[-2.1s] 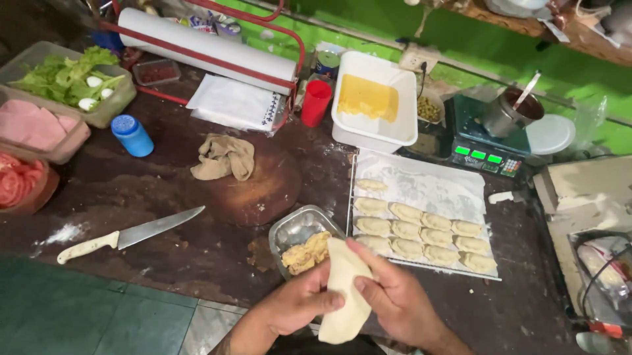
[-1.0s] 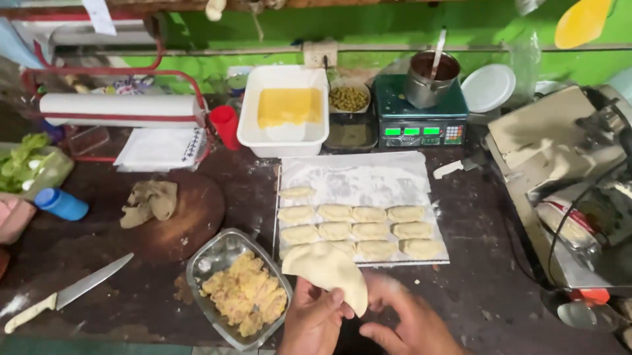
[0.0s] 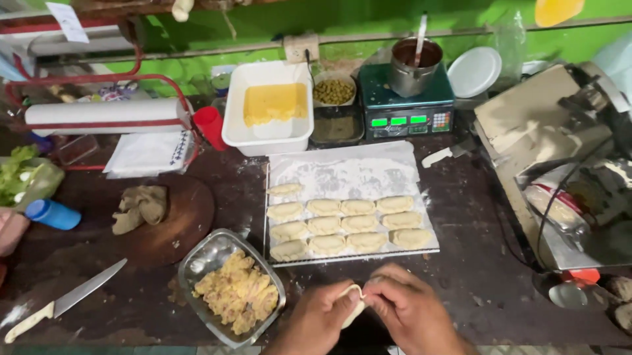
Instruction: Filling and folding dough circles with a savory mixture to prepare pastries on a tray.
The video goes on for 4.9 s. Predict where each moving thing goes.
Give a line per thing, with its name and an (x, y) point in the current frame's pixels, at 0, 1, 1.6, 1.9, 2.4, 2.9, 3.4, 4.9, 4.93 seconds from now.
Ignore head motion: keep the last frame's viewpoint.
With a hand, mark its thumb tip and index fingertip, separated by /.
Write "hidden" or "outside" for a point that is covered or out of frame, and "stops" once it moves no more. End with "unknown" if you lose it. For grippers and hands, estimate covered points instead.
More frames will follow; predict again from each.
folded dough pastry: (353, 304) (361, 309) (339, 296) (309, 276) (264, 261) (261, 249) (328, 192) hidden hidden
left hand: (359, 294)/(351, 305) (354, 307)/(363, 284) (345, 282)/(343, 245) (308, 272)/(320, 271) (270, 246)/(287, 222) (276, 262)/(290, 256) (329, 204)/(331, 189) (295, 197)/(302, 185) (296, 195)/(301, 182)
right hand: (365, 298)/(367, 297) (372, 301)/(378, 298) (341, 292)/(349, 276) (323, 277)/(329, 273) (281, 259)/(291, 261) (286, 241)/(283, 244) (397, 294)/(391, 293) (314, 190)/(307, 182) (314, 192)/(310, 187)

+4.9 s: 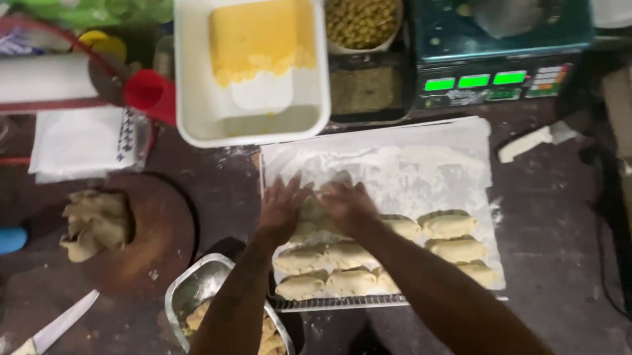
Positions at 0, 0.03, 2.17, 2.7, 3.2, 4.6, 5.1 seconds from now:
left hand: (301, 206)/(310, 189) (303, 205)/(308, 189) outside outside outside outside outside/(496, 347)
right hand: (328, 206)/(317, 196) (329, 207)/(322, 199) outside outside outside (529, 347)/(526, 352) (592, 348)/outside

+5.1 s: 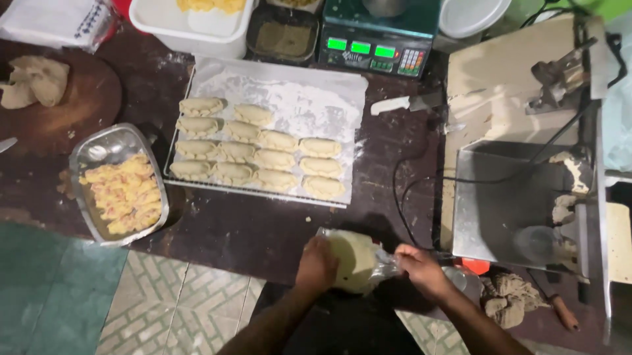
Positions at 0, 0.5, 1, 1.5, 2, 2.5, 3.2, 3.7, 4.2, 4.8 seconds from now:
plastic package of dough discs: (354, 261) (355, 263) (370, 261) (387, 216) (394, 182) stops
small stack of dough discs: hidden hidden (386, 269) (353, 239) (277, 232) (189, 251) (170, 244) (190, 236) (202, 225) (225, 241)
round dough disc: hidden hidden hidden hidden hidden hidden hidden hidden (242, 245) (285, 235)
left hand: (337, 260)/(330, 251) (348, 256)/(345, 247) (376, 266)/(367, 266) (314, 209)/(335, 206) (266, 234)/(255, 253) (182, 239)/(170, 257) (150, 256)/(158, 252) (167, 247)/(174, 236) (178, 213)/(177, 200) (206, 235)/(208, 226)
right hand: (396, 260)/(399, 266) (374, 286)/(371, 270) (382, 260)/(404, 263) (369, 248)/(387, 228) (267, 259)/(286, 258) (197, 267)/(199, 260) (166, 272)/(169, 263) (183, 256)/(194, 252) (262, 257)/(272, 246) (295, 249)/(314, 238)

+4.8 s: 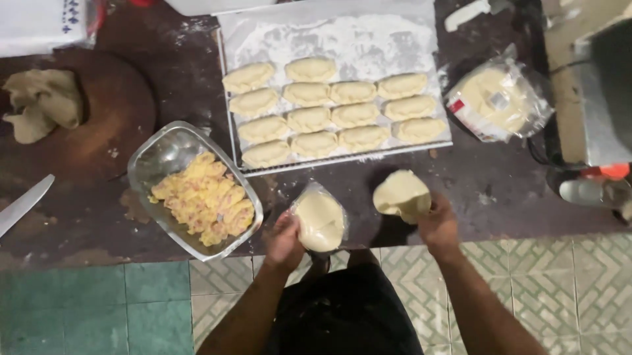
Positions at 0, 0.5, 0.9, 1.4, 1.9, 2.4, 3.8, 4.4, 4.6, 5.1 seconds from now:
small stack of dough discs: (319, 219) (321, 225) (328, 229) (322, 221) (301, 214) (318, 241) (316, 226) (280, 224) (308, 218) (308, 265)
clear plastic separator film: hidden (376, 195) (472, 179) stops
left hand: (298, 219)/(295, 209) (309, 229)/(300, 216) (314, 218)/(315, 234) (319, 224)/(315, 242) (264, 210)/(277, 211) (304, 242)/(297, 207) (295, 225)/(314, 224) (238, 232)/(272, 202) (223, 250)/(297, 206) (294, 303)/(307, 218)
right hand: (408, 207)/(424, 190) (440, 194)/(428, 192) (417, 213)/(411, 203) (330, 241)/(328, 226) (380, 215)/(378, 210) (320, 206)/(316, 205) (318, 227)/(328, 233) (292, 252)/(308, 240) (294, 251)/(300, 249) (298, 269)/(312, 272)

